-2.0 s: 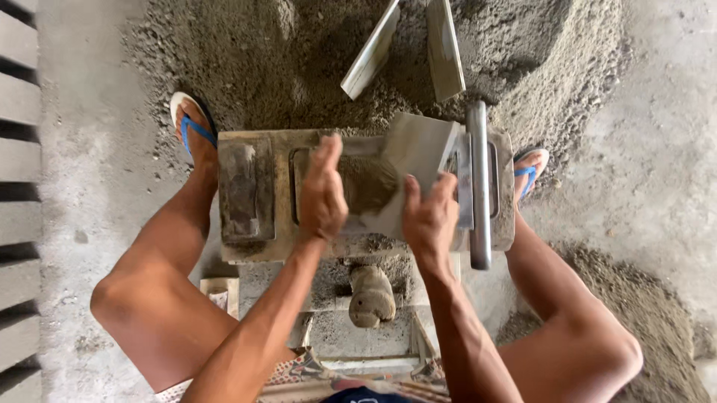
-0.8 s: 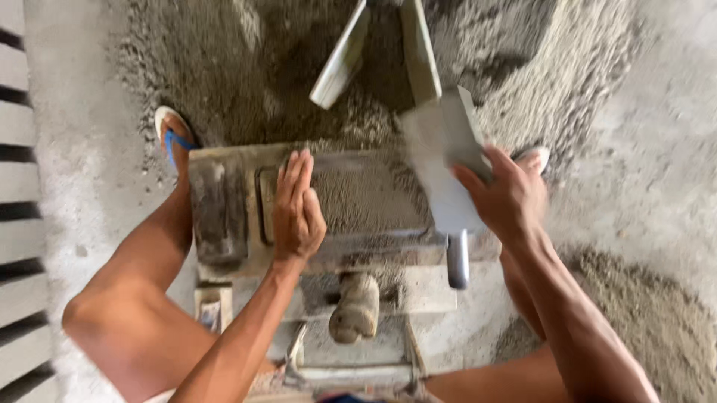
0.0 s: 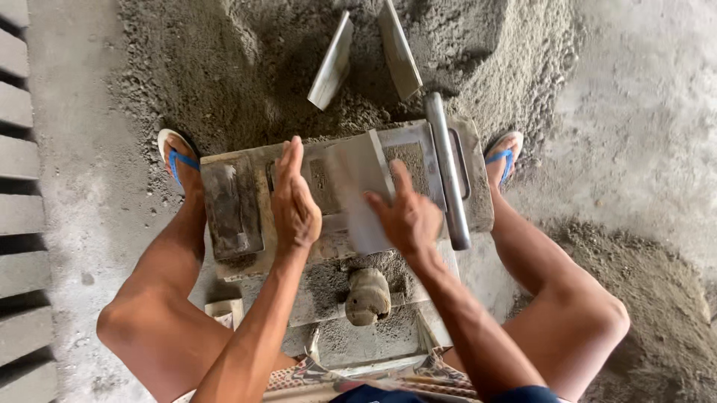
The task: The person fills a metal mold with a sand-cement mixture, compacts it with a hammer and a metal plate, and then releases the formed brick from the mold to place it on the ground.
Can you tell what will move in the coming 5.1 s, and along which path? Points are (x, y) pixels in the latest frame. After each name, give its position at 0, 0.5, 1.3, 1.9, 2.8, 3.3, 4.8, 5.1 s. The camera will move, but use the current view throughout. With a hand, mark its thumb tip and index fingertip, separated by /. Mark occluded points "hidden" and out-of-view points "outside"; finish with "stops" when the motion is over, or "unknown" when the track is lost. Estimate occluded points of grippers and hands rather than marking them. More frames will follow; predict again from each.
flat metal scraper: (364, 193) (639, 200) hidden hidden hidden hidden (640, 389) (640, 389)
steel pipe: (447, 170) (447, 170) (447, 170) (447, 170) (476, 174) (483, 210) (385, 244) (397, 230)
metal press plate with raised grip: (231, 208) (231, 208) (231, 208) (238, 206) (376, 188) (379, 189) (369, 187) (367, 195)
left hand: (298, 190)/(303, 152) (539, 181)/(550, 161) (623, 243)/(615, 231) (254, 202)/(218, 214) (401, 210)/(386, 181) (410, 206)/(395, 166) (365, 233)/(344, 175) (368, 235)/(344, 176)
right hand: (366, 202)/(393, 176) (616, 218)/(643, 199) (679, 267)/(676, 266) (347, 208)/(340, 195) (481, 195)/(472, 201) (488, 218)/(490, 205) (382, 202)/(382, 226) (392, 212)/(393, 222)

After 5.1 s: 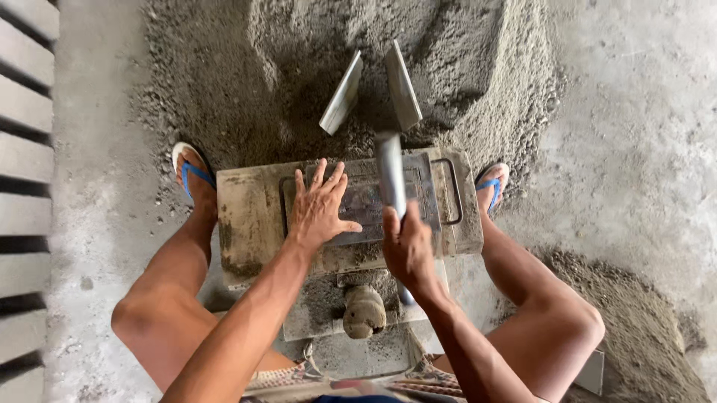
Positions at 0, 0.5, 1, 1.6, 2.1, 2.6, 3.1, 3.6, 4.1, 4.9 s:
steel pipe: (395, 213) (395, 216) (392, 238) (393, 222) (397, 233) (473, 199) (457, 189) stops
metal press plate with raised grip: (364, 199) (363, 192) (365, 200) (362, 202) (365, 195) (374, 204) (372, 198) (359, 164) (377, 319) (375, 347)
metal brick mold with handles: (367, 201) (367, 201) (367, 201) (367, 201) (367, 201) (374, 206) (372, 199) (359, 168) (379, 315) (371, 292)
left hand: (365, 233)/(345, 179) (364, 232)/(345, 179) (364, 233)/(344, 179) (362, 235)/(343, 181) (362, 234)/(344, 180) (290, 173)/(288, 188) (291, 173)/(290, 193) (277, 162)/(266, 175) (304, 259)/(299, 283) (308, 290)/(304, 289)
right hand: (388, 210)/(388, 220) (379, 203)/(384, 227) (378, 208)/(381, 233) (379, 201)/(386, 224) (386, 219)/(389, 240) (461, 192)/(475, 201) (440, 160)/(437, 159) (416, 118)/(413, 124) (464, 284)/(457, 288) (437, 271)/(433, 284)

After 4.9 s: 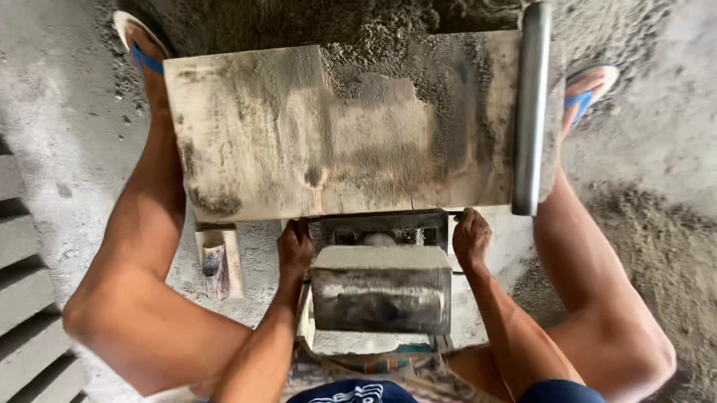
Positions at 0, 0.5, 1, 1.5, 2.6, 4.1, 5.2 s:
metal press plate with raised grip: (381, 300) (373, 288) (383, 283) (250, 139) (197, 158) hidden hidden
fresh sand-cement brick: (381, 260) (369, 249) (369, 249) (369, 249) (378, 263) hidden outside
left hand: (303, 230)/(300, 226) (297, 246)/(299, 260) (403, 347)/(393, 296) (275, 188)/(233, 158) (276, 255)/(304, 252) unknown
right hand: (468, 214)/(460, 227) (493, 245)/(485, 229) (458, 365)/(473, 319) (280, 174)/(256, 112) (454, 257)/(425, 256) unknown

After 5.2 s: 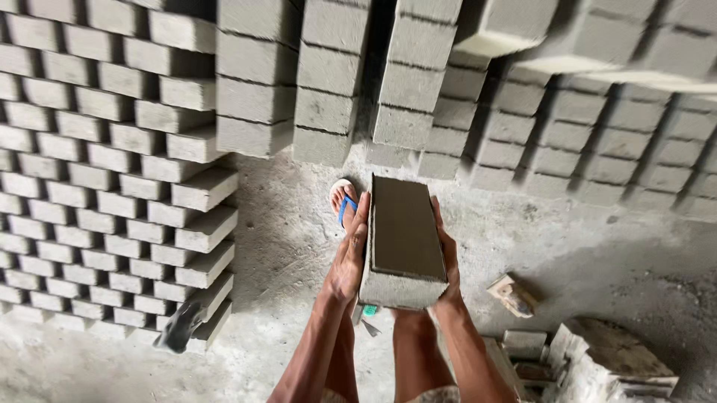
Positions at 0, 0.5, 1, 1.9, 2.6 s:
fresh sand-cement brick: (404, 241) (395, 177) (403, 183) (386, 159) hidden
black rectangular base plate: hidden hidden (394, 211) (373, 254) outside
left hand: (361, 235)/(367, 203) (364, 167)/(363, 155) (364, 159)/(359, 167) (343, 239)/(350, 221) outside
right hand: (430, 239)/(430, 201) (418, 164)/(403, 163) (421, 200)/(433, 192) (398, 240)/(389, 230) outside

